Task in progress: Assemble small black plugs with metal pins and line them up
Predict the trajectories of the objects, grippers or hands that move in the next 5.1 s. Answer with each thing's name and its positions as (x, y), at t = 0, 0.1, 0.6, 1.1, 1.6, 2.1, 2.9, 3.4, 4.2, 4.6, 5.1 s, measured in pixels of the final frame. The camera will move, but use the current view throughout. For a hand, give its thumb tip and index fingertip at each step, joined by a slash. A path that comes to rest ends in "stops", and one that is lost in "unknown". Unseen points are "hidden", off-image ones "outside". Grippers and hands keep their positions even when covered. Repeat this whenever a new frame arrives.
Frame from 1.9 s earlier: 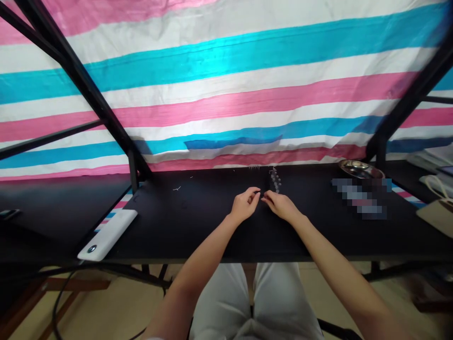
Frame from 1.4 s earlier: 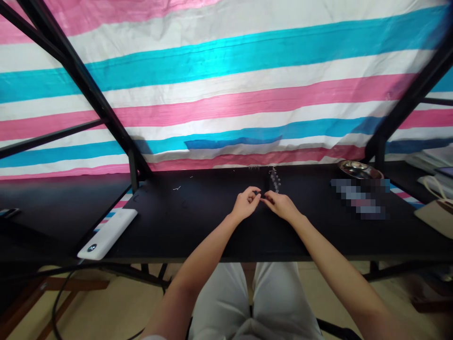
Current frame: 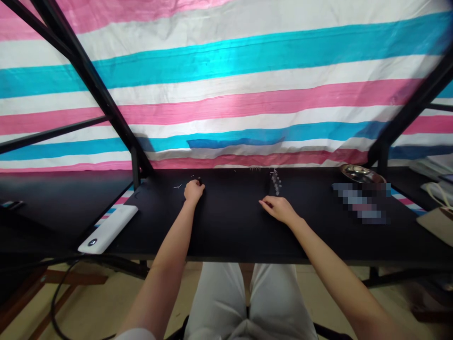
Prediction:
black plug with metal tip: hidden hidden hidden hidden (267, 187) (268, 187) (234, 196) (243, 197) (235, 190) stops
metal pin insert: hidden hidden hidden hidden (277, 193) (279, 194) (274, 198) (257, 198) (248, 188) (243, 188) (243, 188)
left hand: (202, 187)/(201, 188) (203, 186)/(201, 187) (205, 186)/(202, 186) (206, 187)/(202, 185) (221, 193)/(219, 195) (264, 197)/(269, 184) (242, 194)/(240, 193) (247, 199)/(244, 197) (238, 192)/(236, 191) (235, 190)/(233, 189) (235, 189)/(235, 191)
right hand: (262, 203)/(264, 207) (262, 203)/(264, 207) (263, 201)/(266, 206) (265, 200)/(267, 205) (293, 188)/(292, 189) (281, 196)/(283, 194) (271, 197)/(272, 199) (263, 201)/(264, 202) (256, 188)/(256, 190) (251, 190)/(250, 190) (251, 191)/(247, 187)

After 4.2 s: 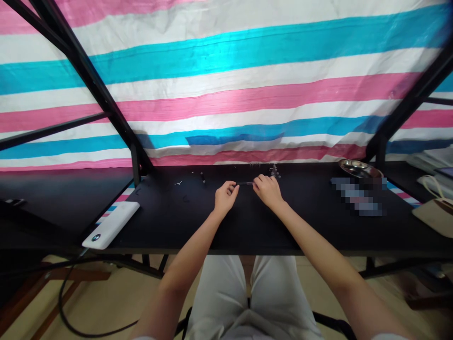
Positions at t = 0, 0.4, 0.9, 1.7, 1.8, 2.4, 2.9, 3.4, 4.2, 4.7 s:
black plug with metal tip: (235, 185) (233, 183) (234, 183) (236, 183) (236, 183) (237, 185) (236, 186) (214, 177) (208, 177) (208, 177)
left hand: (238, 187)/(236, 186) (235, 185)/(234, 184) (235, 184)/(236, 186) (236, 183)/(234, 184) (237, 183)/(234, 184) (238, 183)/(235, 184) (244, 189)/(240, 193) (217, 181)/(215, 182) (210, 182)/(208, 183) (228, 189)/(226, 192)
right hand: (256, 183)/(256, 185) (251, 185)/(250, 185) (251, 186)/(247, 182) (248, 189)/(245, 185) (249, 189)/(245, 185) (248, 190)/(244, 186) (244, 193)/(241, 188) (244, 197)/(241, 196) (246, 195)/(242, 194) (285, 181)/(288, 177)

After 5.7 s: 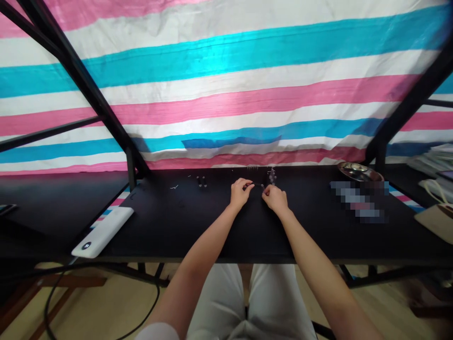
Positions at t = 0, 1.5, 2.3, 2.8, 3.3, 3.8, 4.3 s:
black plug with metal tip: (248, 185) (239, 193) (237, 193) (211, 182) stops
metal pin insert: (263, 186) (247, 193) hidden hidden hidden hidden hidden
left hand: (253, 185)/(253, 184) (243, 194)/(242, 190) (242, 195)/(238, 196) (216, 186)/(215, 187) (212, 187)/(211, 187) stops
right hand: (265, 194)/(265, 194) (249, 196)/(248, 194) (245, 206)/(239, 197) (248, 202)/(242, 195) (248, 201)/(242, 199) (248, 200)/(242, 199) (274, 185)/(269, 184)

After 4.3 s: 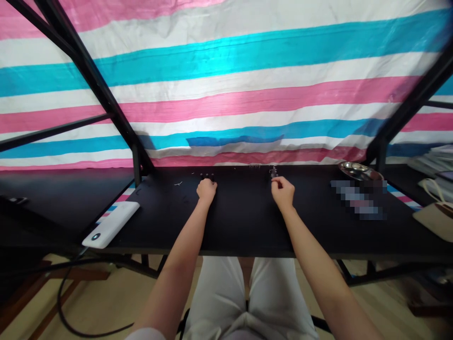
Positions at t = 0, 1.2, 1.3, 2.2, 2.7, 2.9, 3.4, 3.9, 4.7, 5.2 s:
black plug with metal tip: hidden (260, 179) (255, 182) (240, 185) (242, 188) (242, 188) (244, 186) (224, 180) (219, 178) (219, 178)
metal pin insert: (275, 180) (274, 181) (274, 181) (252, 185) (252, 189) (251, 189) (248, 189) hidden hidden hidden
left hand: (216, 184)/(213, 185) (261, 183)/(261, 181) (256, 184)/(255, 182) (243, 186)/(241, 186) (246, 188)/(244, 187) (245, 187)/(243, 187) (248, 189)/(245, 190) (229, 183)/(228, 185) (221, 182)/(219, 184) (226, 185)/(224, 187)
right hand: (276, 183)/(271, 181) (274, 183)/(275, 183) (275, 183)/(275, 184) (258, 190)/(259, 192) (255, 190)/(255, 192) (253, 189)/(253, 191) (250, 190)/(250, 191) (248, 196)/(244, 190) (249, 195)/(244, 190) (277, 184)/(277, 182)

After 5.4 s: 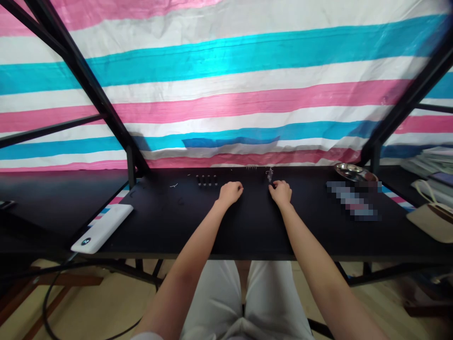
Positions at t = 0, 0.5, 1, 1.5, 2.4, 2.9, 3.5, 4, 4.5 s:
black plug with metal tip: hidden hidden (259, 176) (236, 182) (238, 186) (241, 183) (221, 181) stops
metal pin insert: (270, 182) (269, 179) (269, 179) (266, 179) (250, 186) (246, 185) hidden hidden hidden
left hand: (242, 189)/(242, 189) (259, 181)/(265, 170) (260, 179)/(260, 178) (239, 184)/(239, 181) (242, 186)/(241, 183) (243, 186)/(240, 180) (225, 182)/(222, 184) (224, 185)/(222, 186) (225, 186)/(223, 190)
right hand: (271, 186)/(273, 184) (269, 181)/(272, 180) (269, 180)/(271, 180) (266, 182)/(266, 183) (254, 187)/(255, 188) (247, 186)/(248, 187) (244, 191)/(242, 189) (245, 191)/(242, 191) (259, 183)/(257, 185)

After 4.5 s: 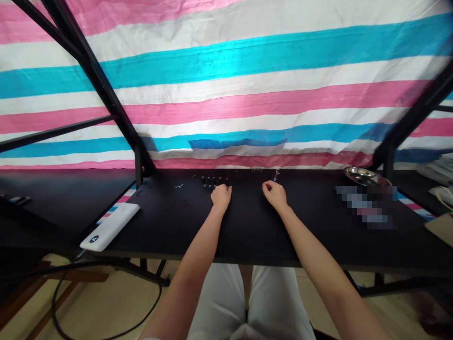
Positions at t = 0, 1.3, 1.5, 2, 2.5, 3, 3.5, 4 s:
black plug with metal tip: hidden (267, 182) (263, 184) (251, 193) (250, 187) (250, 188) (252, 191) (244, 188)
left hand: (231, 188)/(228, 192) (260, 203)/(259, 206) (255, 199)/(258, 188) (249, 195)/(252, 191) (245, 189)/(249, 185) (245, 189)/(247, 184) (251, 194)/(253, 190) (245, 187)/(245, 184)
right hand: (265, 185)/(263, 187) (266, 182)/(267, 182) (262, 184)/(263, 184) (252, 196)/(251, 196) (253, 192)/(254, 194) (252, 193)/(253, 194) (255, 193)/(254, 192) (247, 191)/(247, 192)

